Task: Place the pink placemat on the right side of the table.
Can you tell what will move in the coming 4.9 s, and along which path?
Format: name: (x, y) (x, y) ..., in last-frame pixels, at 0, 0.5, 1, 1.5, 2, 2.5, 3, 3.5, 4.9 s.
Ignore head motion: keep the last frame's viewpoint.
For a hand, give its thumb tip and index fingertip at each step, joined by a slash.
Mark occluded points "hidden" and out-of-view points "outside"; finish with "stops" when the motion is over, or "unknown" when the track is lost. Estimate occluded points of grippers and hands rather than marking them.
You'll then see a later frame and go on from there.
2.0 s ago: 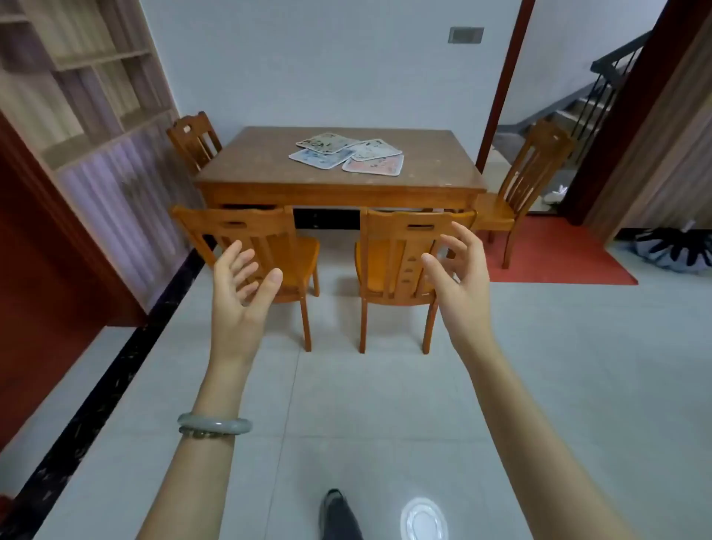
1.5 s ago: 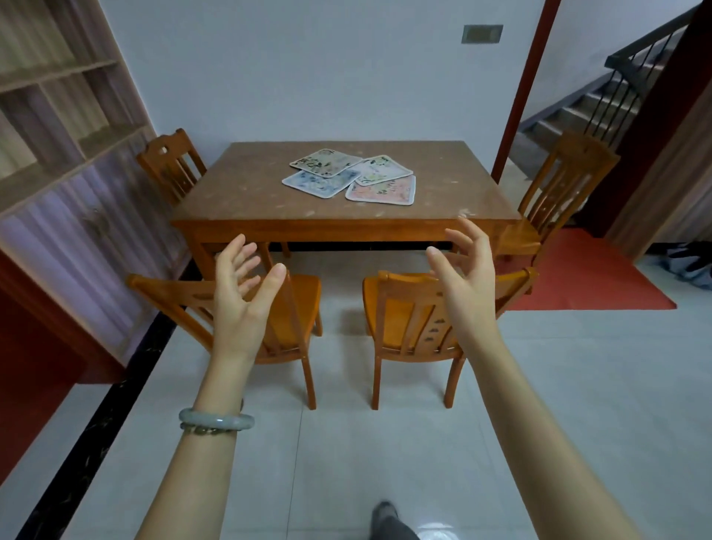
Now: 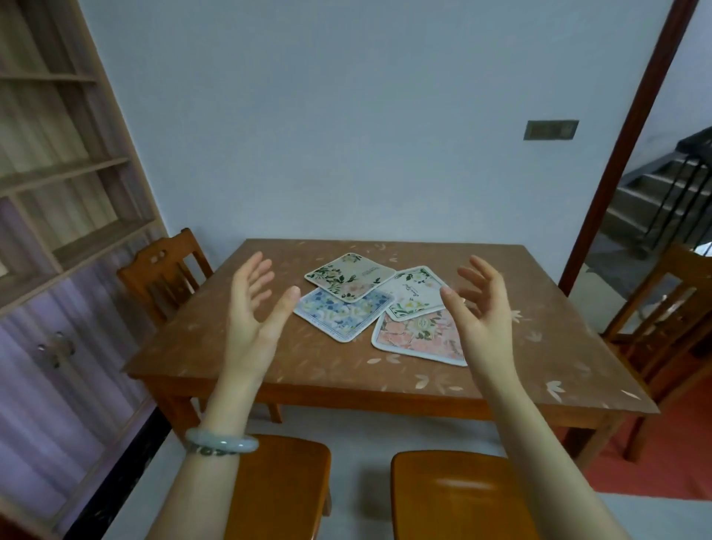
pink floral placemat: (422, 334) (422, 334) (422, 334) (422, 334) (422, 334) (422, 334) (421, 327) (424, 331) (471, 342)
left hand: (295, 288)/(264, 251) (286, 203)/(250, 163) (322, 238)/(292, 207) (364, 252)/(348, 235) (386, 294)/(377, 284) (387, 302)/(378, 292) (387, 309)/(373, 306) (378, 327)/(379, 323) (422, 349)/(422, 346)
right hand: (443, 287)/(468, 255) (458, 208)/(489, 170) (473, 231)/(499, 199) (447, 245)/(463, 230) (441, 293)/(449, 285) (441, 302)/(449, 295) (452, 321)/(466, 321) (469, 337)/(465, 340) (530, 343)/(529, 346)

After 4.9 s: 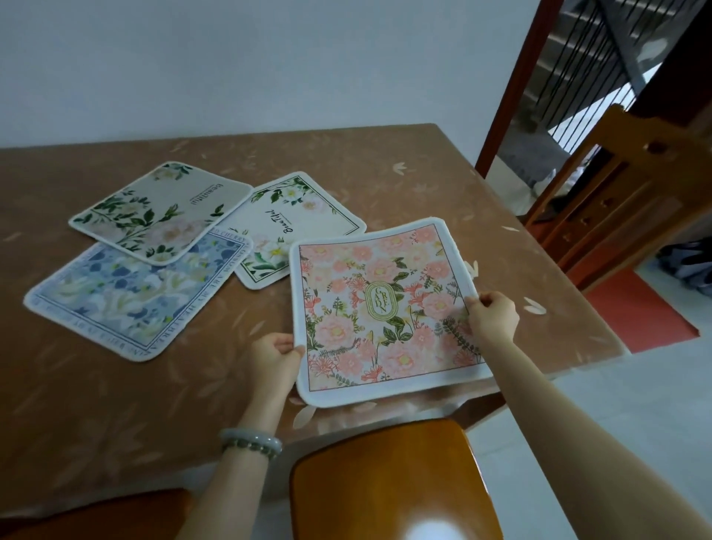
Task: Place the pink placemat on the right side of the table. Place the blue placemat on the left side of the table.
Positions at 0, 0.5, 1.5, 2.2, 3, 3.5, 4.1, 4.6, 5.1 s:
left hand: (301, 348)/(299, 343) (310, 354)/(302, 349) (317, 356)/(306, 346) (355, 291)/(343, 266) (338, 301)/(310, 281) (406, 374)/(357, 341) (388, 311)/(329, 275) (243, 313)/(81, 191) unknown
right hand: (472, 297)/(471, 301) (463, 299)/(461, 303) (469, 310)/(466, 309) (402, 264)/(389, 246) (416, 278)/(423, 254) (426, 371)/(438, 324) (452, 280)/(473, 230) (487, 227)/(531, 119) unknown

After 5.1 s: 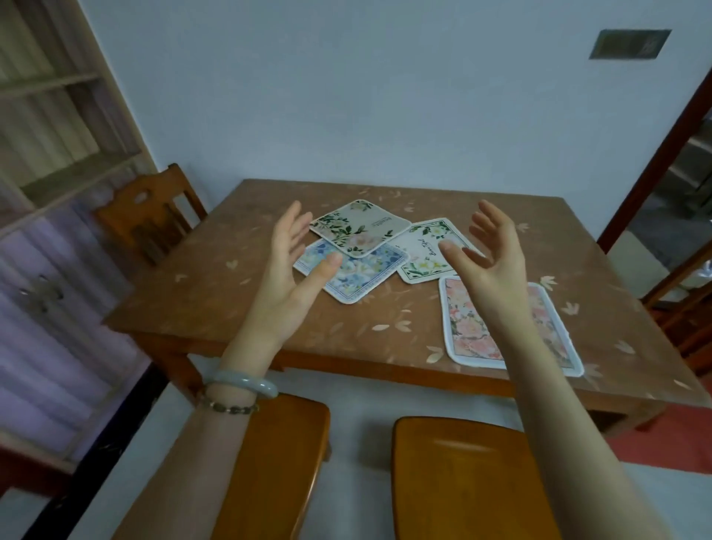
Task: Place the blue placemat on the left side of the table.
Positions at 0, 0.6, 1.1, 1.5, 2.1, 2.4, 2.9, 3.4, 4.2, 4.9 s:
blue floral placemat: (352, 268) (352, 268) (352, 268) (352, 268) (352, 268) (352, 269) (349, 268) (339, 265) (336, 268) (345, 273)
left hand: (339, 252)/(302, 202) (242, 228)/(221, 184) (300, 212)/(281, 191) (320, 228)/(305, 214) (323, 251)/(304, 246) (314, 253)/(302, 254) (305, 249)/(303, 252) (291, 246)/(290, 250) (289, 251)/(288, 253) (297, 268)/(293, 270)
right hand: (443, 241)/(479, 201) (353, 211)/(386, 177) (368, 204)/(383, 189) (370, 237)/(382, 229) (381, 261)/(396, 260) (383, 272)/(398, 264) (382, 271)/(392, 259) (382, 268)/(396, 256) (385, 269)/(395, 254) (390, 264)/(400, 255)

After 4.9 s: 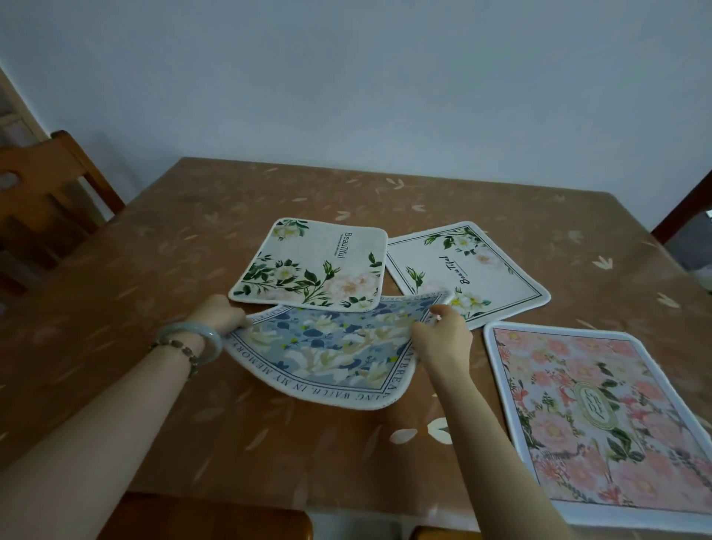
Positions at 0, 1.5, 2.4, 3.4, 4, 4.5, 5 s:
blue floral placemat: (336, 345) (374, 337) (355, 407) hidden hidden (58, 404) (178, 380)
left hand: (249, 323)/(241, 329) (297, 296)/(298, 301) (235, 336)/(244, 372) unknown
right hand: (419, 326)/(431, 303) (453, 332)/(450, 303) (543, 396)/(567, 338) unknown

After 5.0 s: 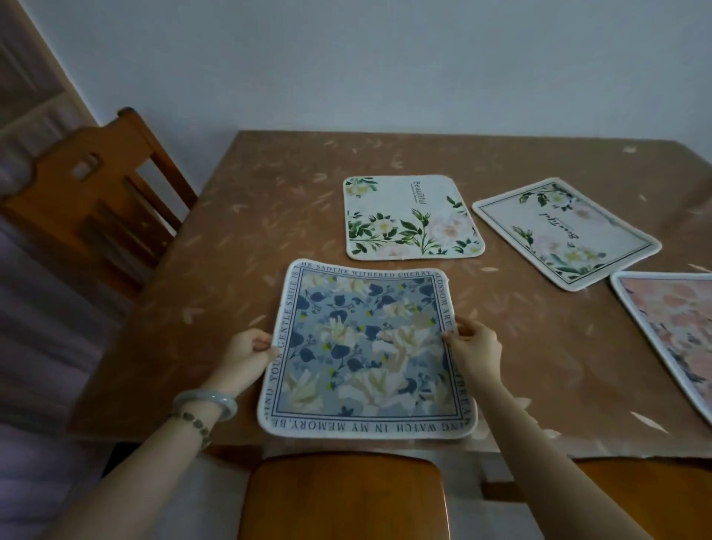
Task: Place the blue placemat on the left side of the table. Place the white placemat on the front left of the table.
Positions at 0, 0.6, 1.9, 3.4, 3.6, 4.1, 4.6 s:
left hand: (277, 349)/(279, 347) (284, 353)/(276, 349) (345, 290)/(343, 264) (349, 404)/(297, 355) (284, 380)/(232, 332) unknown
right hand: (448, 330)/(453, 315) (456, 345)/(447, 342) (365, 290)/(365, 269) (375, 399)/(413, 359) (368, 371)/(414, 315) unknown

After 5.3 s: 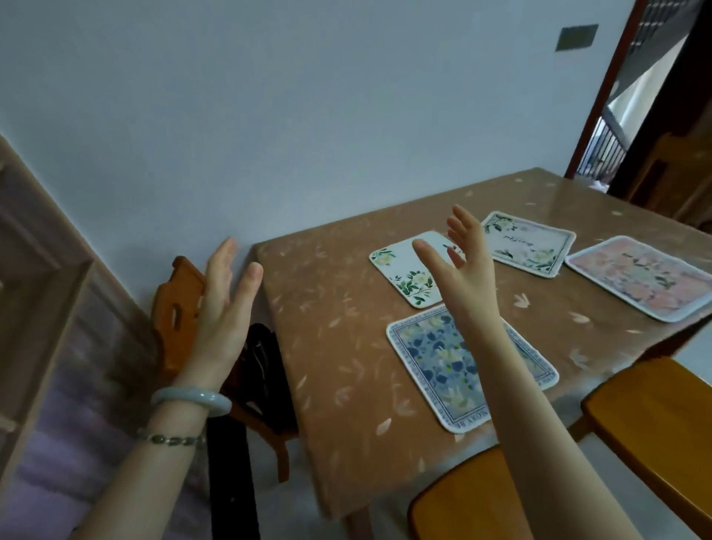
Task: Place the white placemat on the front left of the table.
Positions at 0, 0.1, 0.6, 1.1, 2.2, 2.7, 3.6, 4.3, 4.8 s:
white placemat with roses and plain edge: (412, 268) (412, 268) (412, 268) (412, 268) (427, 265) (401, 253) (329, 292) (326, 308) (325, 309)
left hand: (254, 262)/(235, 235) (250, 241)/(237, 221) (317, 182)/(320, 173) (369, 214)/(369, 213) (387, 249)/(392, 249) (353, 238)/(355, 235) (292, 265)/(295, 263) (293, 280)/(295, 275) (292, 281)/(295, 277)
right hand: (416, 239)/(451, 206) (407, 223)/(440, 191) (407, 203)/(438, 187) (435, 241)/(456, 241) (447, 282)/(446, 280) (418, 286)/(418, 281) (328, 323)/(329, 322) (324, 340)/(326, 340) (337, 336)/(342, 337)

